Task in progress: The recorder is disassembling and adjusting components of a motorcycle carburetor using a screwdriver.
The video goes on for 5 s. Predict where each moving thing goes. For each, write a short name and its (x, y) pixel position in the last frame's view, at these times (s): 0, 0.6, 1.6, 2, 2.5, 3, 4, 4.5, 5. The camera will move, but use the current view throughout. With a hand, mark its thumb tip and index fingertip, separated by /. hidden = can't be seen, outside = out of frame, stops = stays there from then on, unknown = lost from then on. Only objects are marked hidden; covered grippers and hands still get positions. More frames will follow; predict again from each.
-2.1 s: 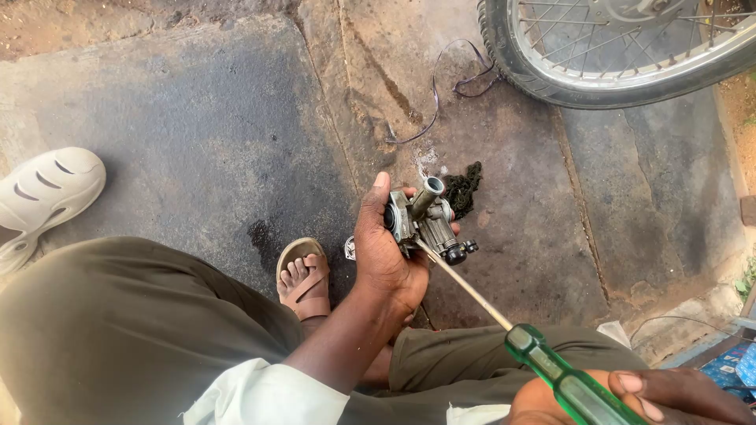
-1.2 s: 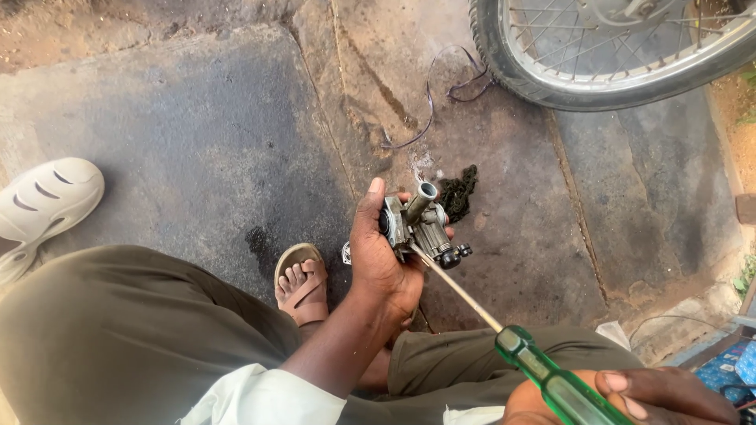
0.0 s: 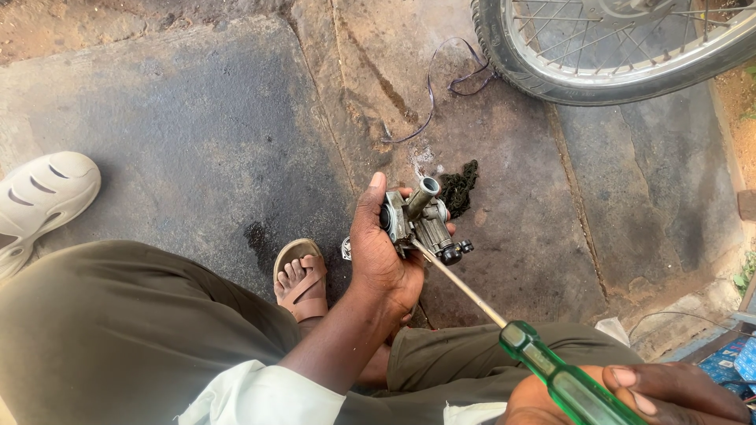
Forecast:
metal carburetor: (421, 221) (421, 220) (424, 224) (425, 224) (424, 221) (424, 223) (427, 225) (430, 219) (421, 206)
green-handled screwdriver: (517, 338) (517, 337) (514, 342) (515, 341) (518, 337) (516, 340) (502, 342) (527, 362) (501, 394)
right hand: (654, 406)/(625, 373) (654, 402)/(624, 373) (650, 408)/(626, 376) outside/(626, 398) (649, 401)/(628, 372) (652, 422)/(631, 394) (613, 386)/(610, 368) (446, 292)/(467, 275) (421, 272)/(427, 263)

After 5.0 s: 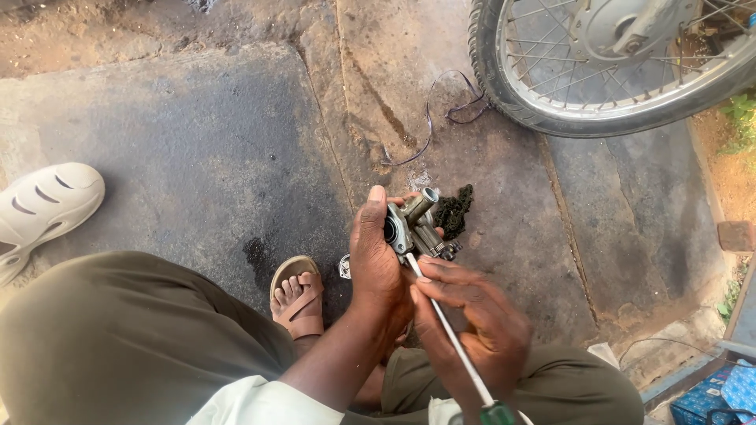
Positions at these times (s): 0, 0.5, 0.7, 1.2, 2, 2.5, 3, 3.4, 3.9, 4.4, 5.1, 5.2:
green-handled screwdriver: (496, 414) (471, 414) (471, 412) (473, 412) (482, 410) (485, 414) (483, 412) (486, 406) (503, 404) (540, 400) (647, 282) (631, 287)
left hand: (371, 192)/(395, 204) (376, 199)/(393, 203) (377, 200)/(393, 204) (388, 201)/(403, 205) (391, 206)/(400, 207) (389, 208)/(400, 207) (367, 208)/(398, 199) (347, 211)/(398, 197) (355, 212)/(400, 203) (354, 215)/(401, 206) (380, 208)/(420, 207) (381, 209)/(421, 208)
right hand: (418, 292)/(424, 283) (415, 289)/(422, 284) (419, 283)/(428, 280) (429, 278)/(438, 275) (428, 279)/(439, 277) (428, 280)/(442, 281) (424, 278)/(437, 280) (424, 277)/(432, 270) (425, 279)/(439, 275) (451, 277)/(465, 277) (542, 256)/(536, 274) (547, 254)/(530, 260)

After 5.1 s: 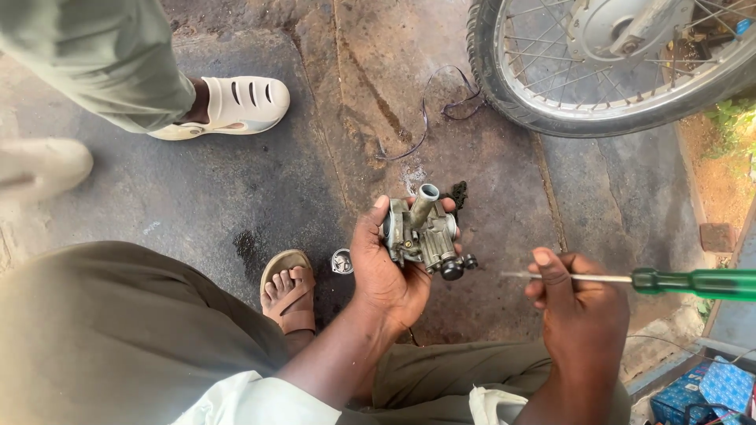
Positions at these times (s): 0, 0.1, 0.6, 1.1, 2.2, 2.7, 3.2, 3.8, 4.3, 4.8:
metal carburetor: (424, 234) (424, 235) (427, 236) (430, 237) (434, 238) (438, 238) (433, 237) (433, 236) (433, 235) (441, 227)
green-handled screwdriver: (647, 281) (631, 286) (672, 327) (584, 307) (570, 303) (559, 334) (556, 311) (554, 307) (558, 307) (563, 294)
left hand: (380, 200)/(421, 200) (381, 202)/(423, 201) (387, 204)/(416, 210) (395, 204)/(425, 207) (398, 204)/(427, 207) (405, 204)/(430, 208) stops
right hand: (542, 253)/(535, 271) (548, 251)/(530, 256) (571, 277)/(583, 272) (489, 269)/(502, 262) (497, 261)/(665, 338) (581, 346)/(605, 289) (569, 308)/(627, 311) (572, 310)/(644, 314) (614, 310)/(594, 304) (571, 304)/(610, 290)

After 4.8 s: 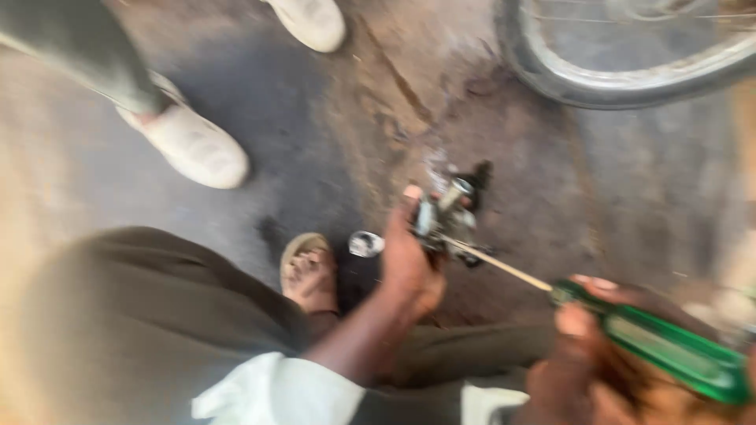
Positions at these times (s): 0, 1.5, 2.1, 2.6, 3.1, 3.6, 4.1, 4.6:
metal carburetor: (444, 221) (432, 235) (436, 234) (431, 231) stops
green-handled screwdriver: (568, 295) (549, 305) (551, 304) (545, 299) (550, 297) (543, 300) (537, 299) (536, 296)
left hand: (408, 195)/(436, 197) (398, 199)/(423, 208) (403, 198)/(427, 207) (398, 197)/(420, 204) stops
right hand: (577, 306)/(618, 292) (595, 333)/(713, 365) (585, 337)/(702, 357) (589, 334)/(713, 355) (587, 328)/(727, 357) (598, 339)/(727, 362) (605, 341)/(726, 361) (603, 338)/(716, 359)

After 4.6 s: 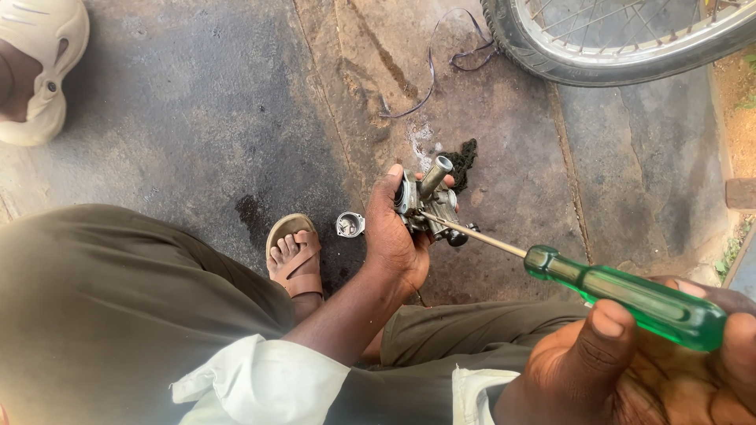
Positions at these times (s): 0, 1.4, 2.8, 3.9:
green-handled screwdriver: (542, 262) (538, 259) hidden (537, 281)
left hand: (393, 169)/(419, 177) (393, 170)/(418, 176) (396, 171)/(418, 176) (387, 159)/(402, 170)

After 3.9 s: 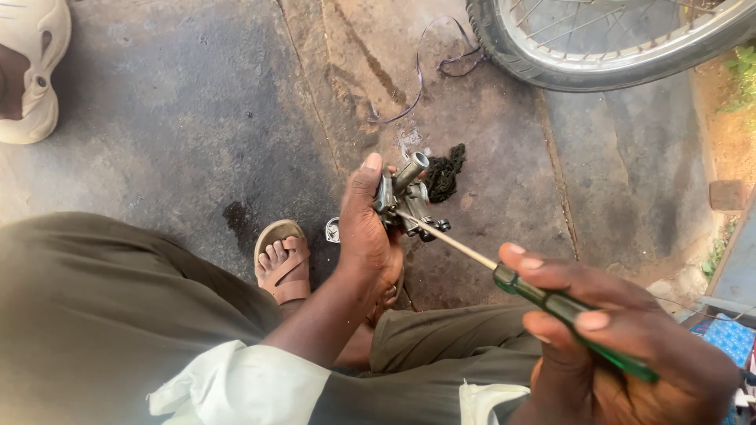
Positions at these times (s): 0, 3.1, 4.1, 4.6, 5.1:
metal carburetor: (405, 199) (394, 174) (390, 175) (395, 174) (383, 165)
green-handled screwdriver: (513, 280) (524, 298) (526, 296) (517, 297) hidden
left hand: (369, 162)/(386, 173) (335, 125)/(380, 145) (333, 127)/(377, 144) (337, 124)/(380, 143) (323, 122)/(368, 138)
right hand: (536, 312)/(579, 302) (622, 333)/(571, 312) (619, 342)/(596, 311) (605, 342)/(581, 309) unknown

